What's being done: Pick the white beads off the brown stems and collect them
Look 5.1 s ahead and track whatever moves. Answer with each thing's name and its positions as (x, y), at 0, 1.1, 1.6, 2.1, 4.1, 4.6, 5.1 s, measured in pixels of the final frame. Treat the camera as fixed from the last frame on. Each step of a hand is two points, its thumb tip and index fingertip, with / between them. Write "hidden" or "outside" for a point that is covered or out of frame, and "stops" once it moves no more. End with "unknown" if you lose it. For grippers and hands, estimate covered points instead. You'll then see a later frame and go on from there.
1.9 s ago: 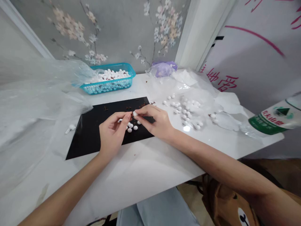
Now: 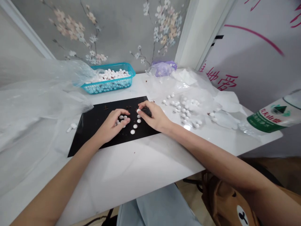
white bead: (138, 111) (134, 121) (133, 117) (133, 114) hidden (105, 111) hidden
handful of white beads: (122, 119) (117, 120) (82, 112) hidden hidden hidden hidden
white bead: (135, 126) (135, 126) (135, 126) (135, 126) hidden (102, 117) hidden
white bead: (133, 132) (133, 132) (133, 132) (133, 132) hidden (102, 123) hidden
left hand: (130, 120)/(130, 116) (125, 118)/(120, 122) (81, 100)/(79, 107) (96, 56)/(100, 61) (106, 119)/(100, 119) (107, 113)/(102, 116) (96, 45)/(99, 49)
right hand: (139, 112)/(140, 111) (134, 123)/(134, 120) (134, 119)/(133, 118) (134, 115)/(133, 114) (94, 120)/(94, 118) (106, 107)/(107, 111) (130, 115)/(129, 119)

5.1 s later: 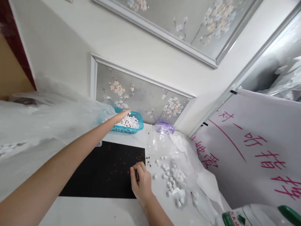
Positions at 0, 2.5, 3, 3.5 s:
large translucent plastic bag: (40, 129) hidden hidden outside

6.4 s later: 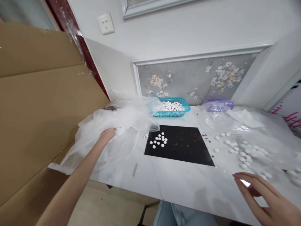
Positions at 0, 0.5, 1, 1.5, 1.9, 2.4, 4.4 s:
batch of white beads: (159, 141) (159, 141) (160, 137) (158, 138) (162, 133) stops
left hand: (119, 131)/(116, 129) (156, 131)/(158, 132) (161, 133)/(161, 128) (155, 129)/(157, 127) (156, 129)/(158, 126) (151, 131)/(150, 130) (203, 112)/(201, 108)
right hand: (239, 186)/(236, 180) (217, 178)/(213, 175) (168, 133)/(167, 131) (159, 129)/(157, 127) (178, 130)/(174, 129) (198, 133)/(195, 134) (196, 132)/(192, 130)

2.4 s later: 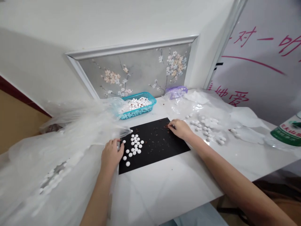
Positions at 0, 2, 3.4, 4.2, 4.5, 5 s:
left hand: (122, 144)/(121, 142) (169, 104)/(166, 101) (138, 142)/(139, 143) stops
right hand: (170, 126)/(168, 128) (169, 125)/(165, 124) (167, 124)/(162, 124) (174, 128)/(172, 131) (174, 123)/(171, 123) unknown

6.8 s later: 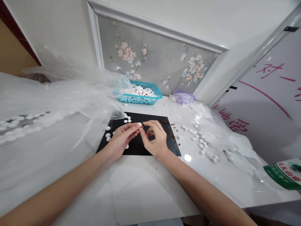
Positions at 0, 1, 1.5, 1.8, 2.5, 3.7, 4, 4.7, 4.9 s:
batch of white beads: (115, 132) (115, 132) (123, 135) (120, 134) stops
white bead: (139, 124) (142, 127) (163, 138) stops
left hand: (139, 125)/(140, 126) (141, 128)/(140, 125) (132, 129)/(133, 124) (148, 151)/(153, 142) (150, 154)/(151, 145) (167, 135)/(164, 137) stops
right hand: (143, 129)/(143, 125) (144, 130)/(144, 129) (163, 119)/(160, 120) (164, 121)/(160, 123) (158, 123)/(155, 124) (168, 133)/(166, 135) (168, 133)/(167, 136) (169, 135)/(165, 137) (169, 136)/(166, 137)

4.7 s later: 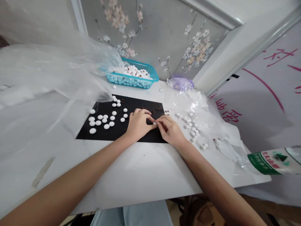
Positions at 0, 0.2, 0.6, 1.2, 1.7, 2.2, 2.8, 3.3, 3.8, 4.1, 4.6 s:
white bead: (155, 123) (154, 124) (154, 124) (154, 123) (149, 119) stops
white bead: hidden hidden hidden hidden hidden (134, 111) (140, 122) (140, 122) (140, 122) hidden hidden
white bead: hidden hidden hidden hidden hidden hidden hidden (113, 115) (131, 127) (132, 130) (132, 131)
left hand: (158, 124)/(154, 124) (158, 124)/(154, 124) (156, 124)/(154, 124) (155, 125)/(153, 124) (138, 121)/(151, 119) (135, 102)/(137, 103) (145, 113)/(144, 113) (114, 119)/(116, 115) (131, 129)/(130, 127) (133, 133)/(131, 130) (134, 134)/(131, 130)
right hand: (159, 123)/(155, 124) (159, 124)/(156, 125) (158, 124)/(159, 128) (174, 110)/(170, 113) (171, 117)/(169, 118) (170, 116)/(170, 118) (155, 111)/(149, 108) (149, 107)/(146, 109) (141, 119)/(141, 120) (137, 127)/(135, 129) (136, 130)/(134, 132)

